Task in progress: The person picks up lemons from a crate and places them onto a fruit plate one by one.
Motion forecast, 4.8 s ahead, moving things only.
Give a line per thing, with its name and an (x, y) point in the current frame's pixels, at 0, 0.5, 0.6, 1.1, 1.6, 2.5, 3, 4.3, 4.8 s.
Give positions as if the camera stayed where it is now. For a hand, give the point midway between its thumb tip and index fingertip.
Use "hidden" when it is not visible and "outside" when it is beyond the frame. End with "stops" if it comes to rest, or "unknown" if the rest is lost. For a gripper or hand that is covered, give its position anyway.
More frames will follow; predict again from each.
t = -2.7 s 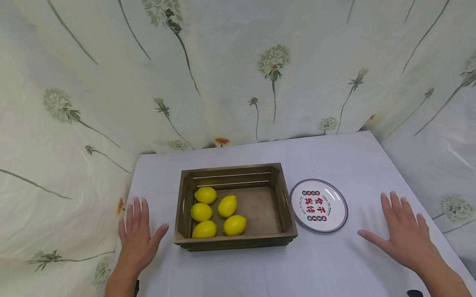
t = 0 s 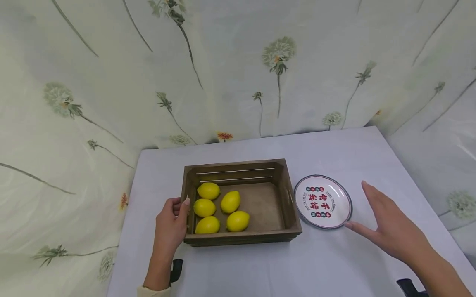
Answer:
right hand: (360, 202) (354, 201) (352, 201) (342, 201) (334, 201) (304, 194) (281, 200) (250, 207) (241, 205)

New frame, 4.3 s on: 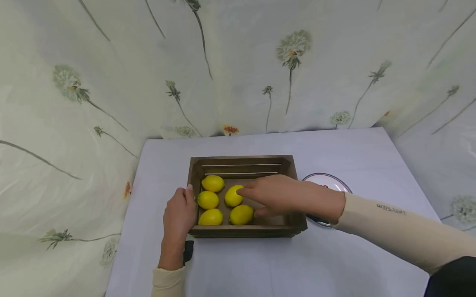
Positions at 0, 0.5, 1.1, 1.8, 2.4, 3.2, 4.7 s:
right hand: (257, 203) (247, 200) (240, 192) stops

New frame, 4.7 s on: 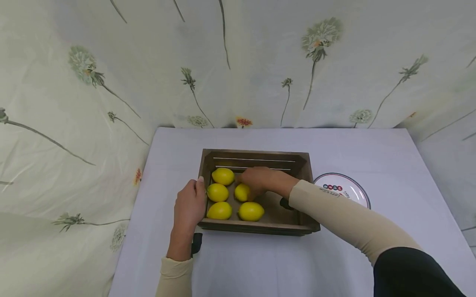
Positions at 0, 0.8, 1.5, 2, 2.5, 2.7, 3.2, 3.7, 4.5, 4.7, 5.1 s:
yellow lemon: (243, 192) (245, 189) (240, 195) (238, 196) (240, 198) (241, 198) (247, 196) (251, 196) (263, 198) (266, 198) (273, 199)
right hand: (252, 190) (256, 188) (249, 195) (246, 197) (247, 198) (247, 198) (252, 197) (257, 197) (268, 196) (272, 197) (279, 197)

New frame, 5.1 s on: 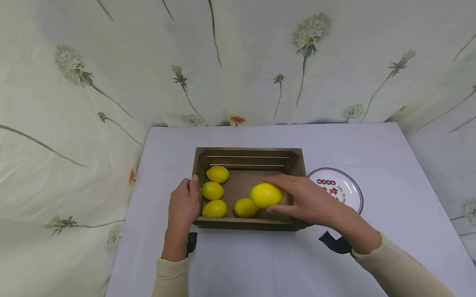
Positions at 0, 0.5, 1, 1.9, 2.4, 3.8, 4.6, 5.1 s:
yellow lemon: (266, 196) (284, 194) (300, 195) (310, 197) (312, 197) (325, 196) (330, 198) (334, 198)
right hand: (273, 194) (289, 194) (306, 195) (314, 197) (316, 197) (330, 196) (336, 197) (339, 198)

